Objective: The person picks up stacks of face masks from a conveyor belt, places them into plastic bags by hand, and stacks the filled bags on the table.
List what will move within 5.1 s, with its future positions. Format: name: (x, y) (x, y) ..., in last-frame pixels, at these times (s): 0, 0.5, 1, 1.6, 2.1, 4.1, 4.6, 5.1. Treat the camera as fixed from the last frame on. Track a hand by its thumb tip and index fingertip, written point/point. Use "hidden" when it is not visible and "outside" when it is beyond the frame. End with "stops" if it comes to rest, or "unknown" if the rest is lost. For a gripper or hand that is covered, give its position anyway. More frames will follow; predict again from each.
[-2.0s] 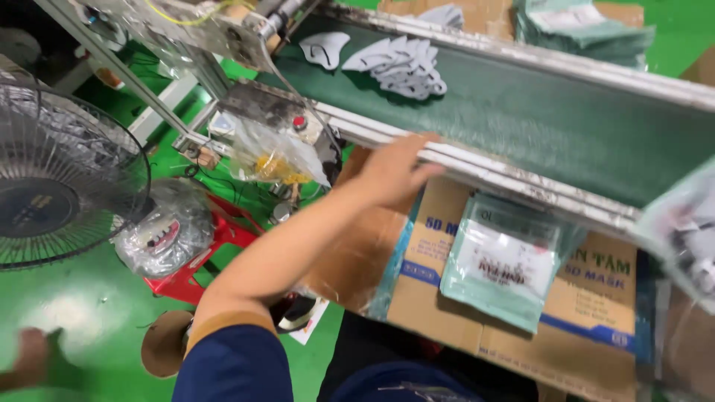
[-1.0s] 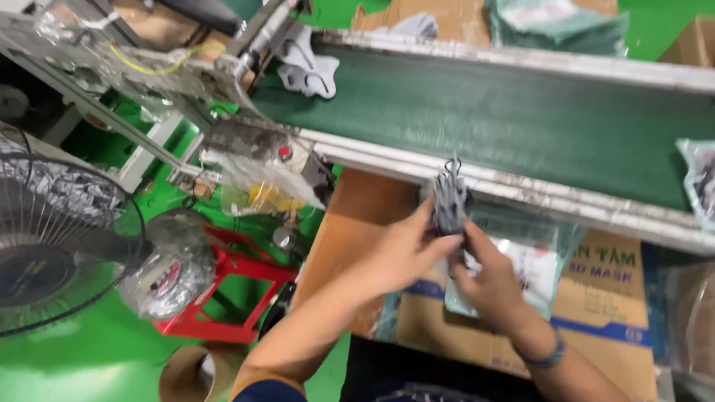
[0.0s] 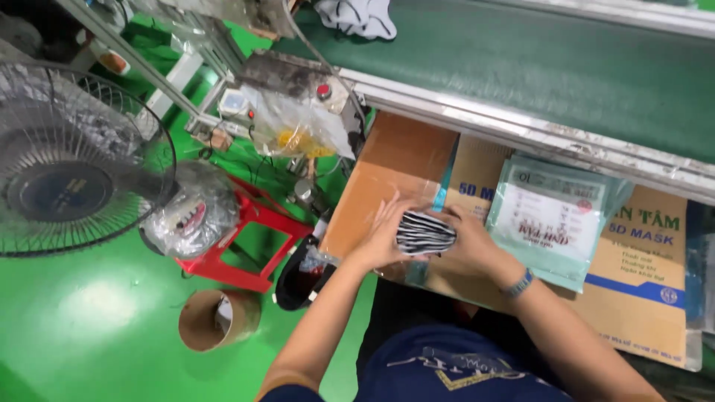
stack of grey face masks: (426, 232) (446, 214) (433, 258) (518, 329) (505, 271) hidden (549, 300) outside
green printed plastic bag: (547, 221) (547, 221) (547, 221) (545, 212) (551, 238) hidden (542, 285) outside
stack of grey face masks: (356, 18) (356, 18) (356, 18) (356, 18) (356, 18) (356, 18) (356, 18) outside
left hand: (422, 251)/(415, 197) (431, 236)/(424, 201) (411, 259)/(416, 222) (484, 313)/(493, 299) (484, 264)/(495, 249) unknown
right hand: (432, 251)/(432, 212) (441, 247)/(434, 220) (496, 273)/(498, 260) (540, 260)/(538, 247) (550, 247)/(534, 235) unknown

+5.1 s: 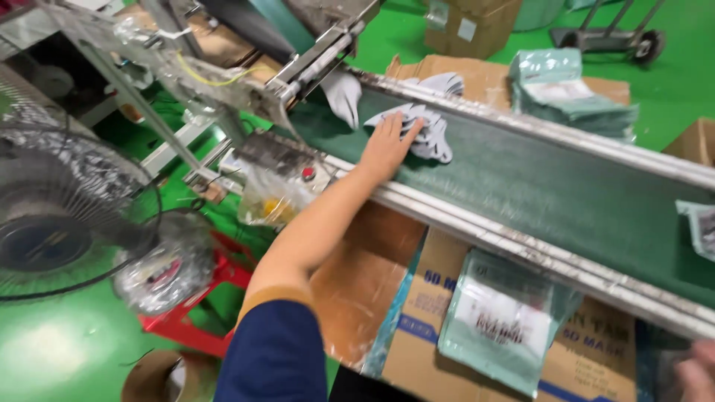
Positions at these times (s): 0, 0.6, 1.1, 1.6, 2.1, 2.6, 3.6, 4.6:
stack of grey face masks: (416, 131) (475, 159) (392, 323) (374, 332) (404, 339) (461, 399) outside outside
single grey face mask: hidden hidden hidden hidden hidden (380, 333) (406, 340) (413, 355)
left hand: (406, 148)/(419, 120) (466, 180)/(459, 151) (388, 335)/(401, 268) (373, 336)/(379, 291) (385, 322)/(397, 319) (385, 337)/(384, 335) (355, 304)/(377, 313) (377, 324)/(398, 327)
right hand: (669, 356)/(667, 345) (474, 284)/(513, 238) (407, 336)/(418, 292) (387, 350)/(387, 302) (415, 350)/(414, 331) outside/(455, 361) outside outside

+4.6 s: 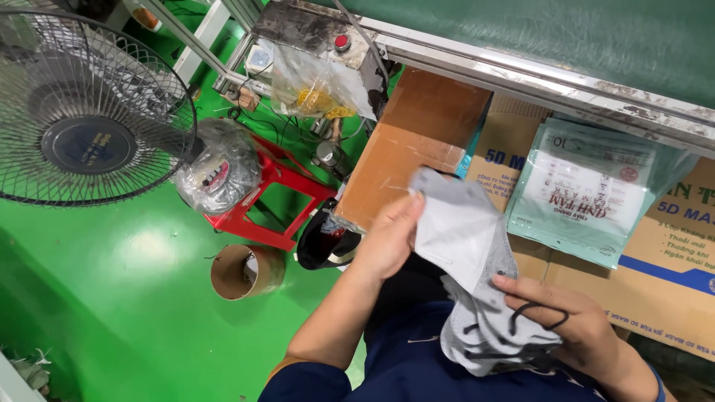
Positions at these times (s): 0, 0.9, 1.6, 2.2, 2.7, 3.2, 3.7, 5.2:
stack of grey face masks: (494, 329) (466, 223) (424, 258) (534, 310) (523, 230) (526, 219) (570, 189) outside
green printed plastic bag: (581, 194) (581, 194) (581, 194) (578, 181) (585, 191) (592, 176) (596, 184) outside
left hand: (420, 205)/(443, 206) (434, 241)/(448, 198) (433, 222)/(436, 196) (508, 294)/(525, 277) (513, 224)/(518, 209) (522, 208)/(523, 198) (536, 213)/(548, 195) outside
right hand: (521, 332)/(509, 297) (478, 227)/(487, 174) (518, 246)/(513, 232) (575, 232)/(576, 216) (575, 217)/(566, 203) (564, 217)/(567, 187) (539, 243)/(555, 201) (683, 174)/(691, 161)

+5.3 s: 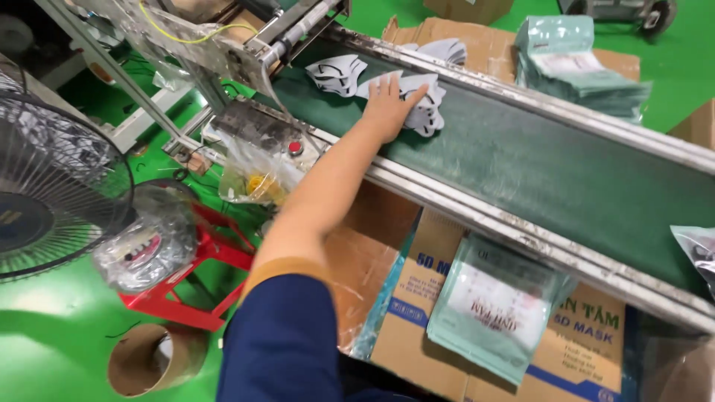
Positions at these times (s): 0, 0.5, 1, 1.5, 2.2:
stack of grey face masks: (408, 100) (517, 235) (386, 345) (401, 348) outside
left hand: (401, 112)/(428, 86) (486, 249)/(486, 198) (382, 371)/(391, 300) (384, 355)/(387, 313) outside/(450, 373)
right hand: (594, 316)/(601, 302) (452, 291)/(508, 245) (389, 349)/(407, 299) (412, 353)/(410, 326) (497, 378)/(504, 378)

